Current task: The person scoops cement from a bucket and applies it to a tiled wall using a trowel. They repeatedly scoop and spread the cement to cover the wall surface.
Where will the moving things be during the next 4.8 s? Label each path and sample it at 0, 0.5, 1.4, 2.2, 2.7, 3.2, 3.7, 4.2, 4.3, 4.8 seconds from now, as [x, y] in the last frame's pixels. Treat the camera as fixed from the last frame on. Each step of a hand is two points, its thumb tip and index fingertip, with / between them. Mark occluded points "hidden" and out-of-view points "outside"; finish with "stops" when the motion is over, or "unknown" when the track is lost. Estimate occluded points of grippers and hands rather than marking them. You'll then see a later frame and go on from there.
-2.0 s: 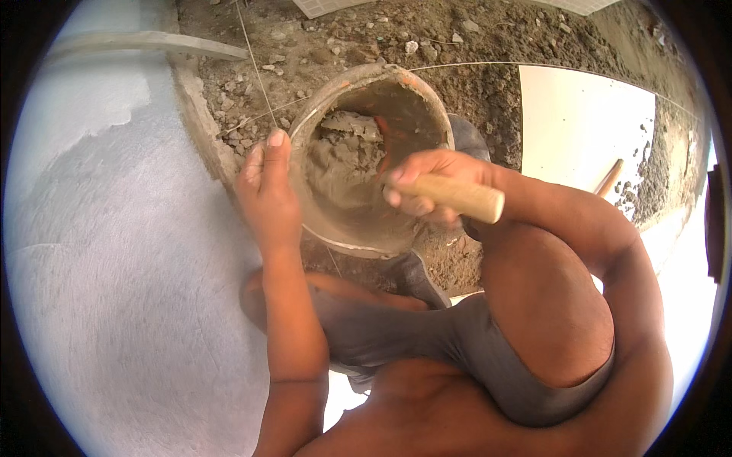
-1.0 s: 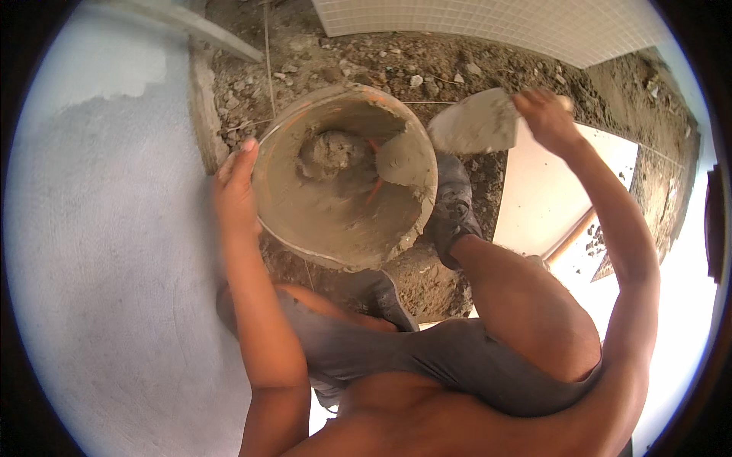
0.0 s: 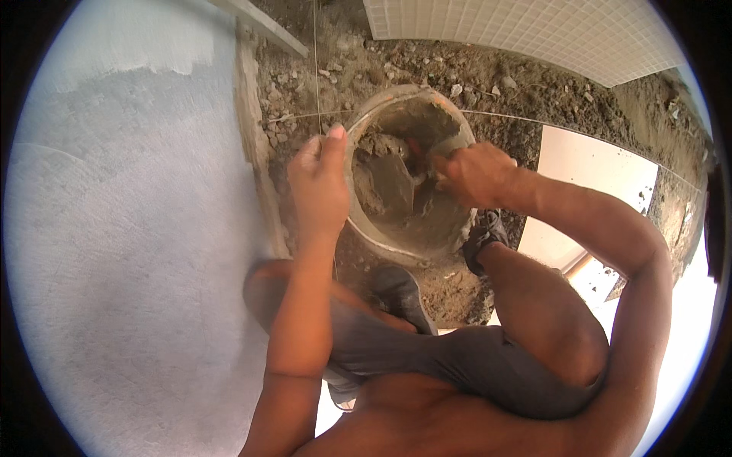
trowel with wooden handle: [414, 179] [508, 81] outside hidden outside hidden hidden hidden [669, 384] [572, 405]
left hand: [334, 130]/[339, 162] [327, 133]/[334, 151] [332, 131]/[336, 155] [330, 130]/[334, 152] [334, 129]/[337, 153] [349, 143]/[334, 157] unknown
right hand: [450, 188]/[447, 167] [538, 128]/[541, 100] [593, 6]/[615, 23] unknown

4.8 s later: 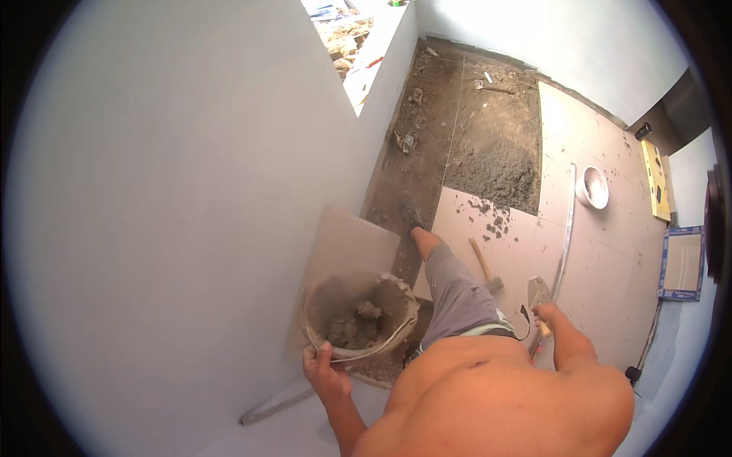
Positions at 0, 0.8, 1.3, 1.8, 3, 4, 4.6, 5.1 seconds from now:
cement-coated bucket: [359, 316] [392, 17] [352, 23] [303, 1] [253, 58] outside [367, 7] [368, 6]
trowel with wooden handle: [540, 300] [509, 179] [516, 141] [442, 11] [516, 24] [451, 8] outside [369, 5]
left hand: [327, 344]/[321, 342] [364, 21]/[363, 27] [331, 26]/[330, 31] [272, 1]/[275, 6] [241, 56]/[238, 63] [227, 1]/[230, 3] [349, 16]/[353, 20] [351, 14]/[360, 19]
right hand: [533, 309]/[535, 311] [504, 188]/[508, 196] [512, 147]/[515, 151] [449, 21]/[453, 22] [520, 33]/[530, 39] [463, 13]/[465, 13] outside outside

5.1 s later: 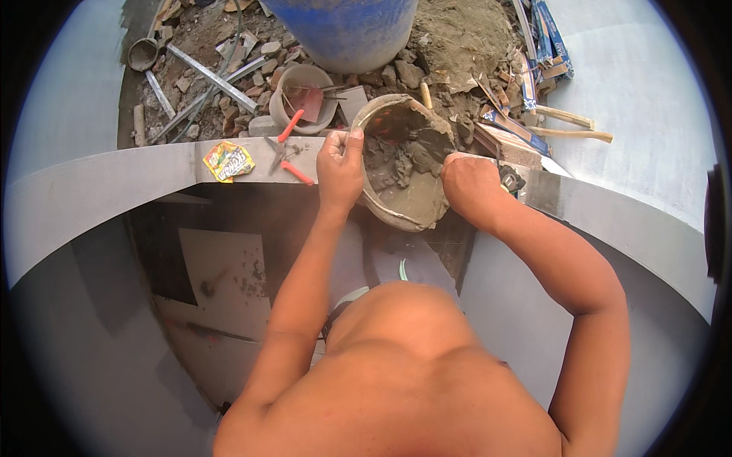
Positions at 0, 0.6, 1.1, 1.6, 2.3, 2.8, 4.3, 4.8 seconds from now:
cement-coated bucket: [403, 162] [391, 170] [396, 175] [403, 168] [404, 168] [394, 171] [412, 177] [414, 174]
trowel with wooden handle: [438, 152] [412, 163] [421, 156] [418, 176] [424, 163] [401, 195] [436, 156] [419, 183]
left hand: [358, 132]/[358, 148] [345, 136]/[350, 148] [362, 139]/[362, 145] [372, 144]/[373, 151] [364, 141]/[364, 154] [338, 138]/[340, 156] [376, 145]/[375, 158] [384, 137]/[383, 147]
right hand: [461, 181]/[462, 175] [449, 192]/[441, 171] [432, 176]/[435, 167] [433, 204]/[436, 189] [439, 193]/[438, 193] [409, 207]/[411, 209] [444, 197]/[445, 189] [430, 214]/[437, 202]

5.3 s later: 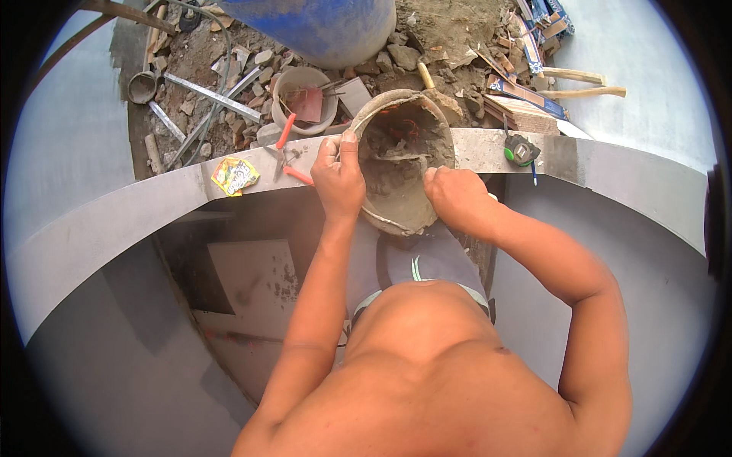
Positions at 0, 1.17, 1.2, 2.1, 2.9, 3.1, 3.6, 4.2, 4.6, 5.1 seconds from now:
cement-coated bucket: [400, 162] [401, 163] [398, 163] [398, 166] [391, 168] [375, 160] [358, 159] [358, 157] [359, 158] [365, 158]
trowel with wooden handle: [419, 160] [417, 171] [418, 169] [463, 197] [390, 170] [407, 202] [421, 179] [484, 185] [433, 171] [464, 205]
left hand: [349, 135]/[353, 147] [345, 135]/[351, 148] [344, 134]/[350, 147] [347, 135]/[353, 148] [329, 139]/[335, 151] [304, 125]/[314, 134] [292, 119]/[302, 122] [288, 121]/[296, 119] [289, 119]/[299, 124] [303, 117]/[314, 116]
right hand: [440, 194]/[441, 185] [439, 204]/[442, 198] [439, 199]/[442, 194] [466, 209]/[484, 221] [412, 152]/[399, 171] [418, 206]/[423, 222] [451, 189]/[449, 180] [492, 209]/[492, 193] [460, 189]/[470, 201] [489, 241]/[494, 224]

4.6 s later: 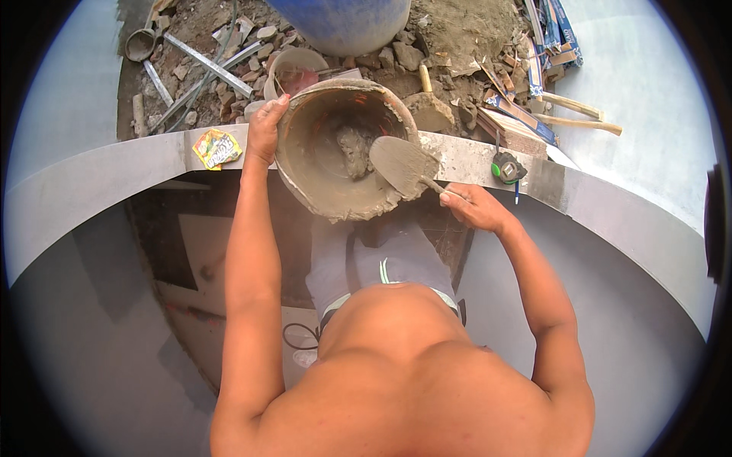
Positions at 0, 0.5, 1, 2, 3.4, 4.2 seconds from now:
cement-coated bucket: [347, 150] [353, 150] [358, 155] [224, 302] [124, 337] [97, 281]
trowel with wooden handle: [420, 175] [446, 213] [400, 135] [262, 258] [108, 202] [138, 227]
left hand: [283, 99]/[292, 105] [298, 100]/[308, 100] [313, 119]/[320, 129] [224, 319]/[236, 324] [130, 374]/[130, 365] [94, 292]/[96, 294]
right hand: [444, 196]/[452, 210] [465, 252]/[473, 236] [421, 173]/[441, 167] [279, 271]/[291, 257] [113, 212]/[118, 199] [138, 242]/[146, 239]

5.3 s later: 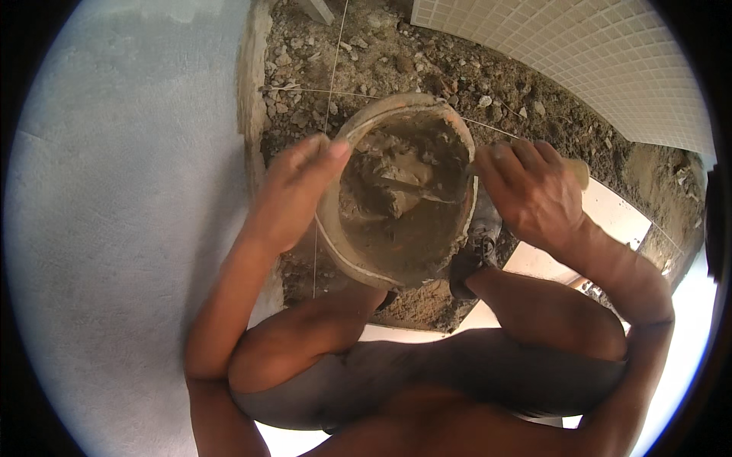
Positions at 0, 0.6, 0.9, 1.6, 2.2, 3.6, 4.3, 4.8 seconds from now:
trowel with wooden handle: [440, 194] [438, 175] [449, 213] [449, 194] [450, 206] [544, 55] hidden hidden
left hand: [337, 134]/[346, 156] [339, 121]/[321, 120] [334, 115]/[328, 119] [339, 118]/[332, 119] [334, 116]/[331, 116] [319, 110]/[334, 113] [328, 109]/[337, 116] [311, 118]/[316, 120]
right hand: [497, 183]/[491, 153] [471, 176]/[472, 167] [490, 192]/[490, 172] [507, 180]/[497, 159] [483, 174]/[479, 161] [556, 109]/[564, 91] unknown

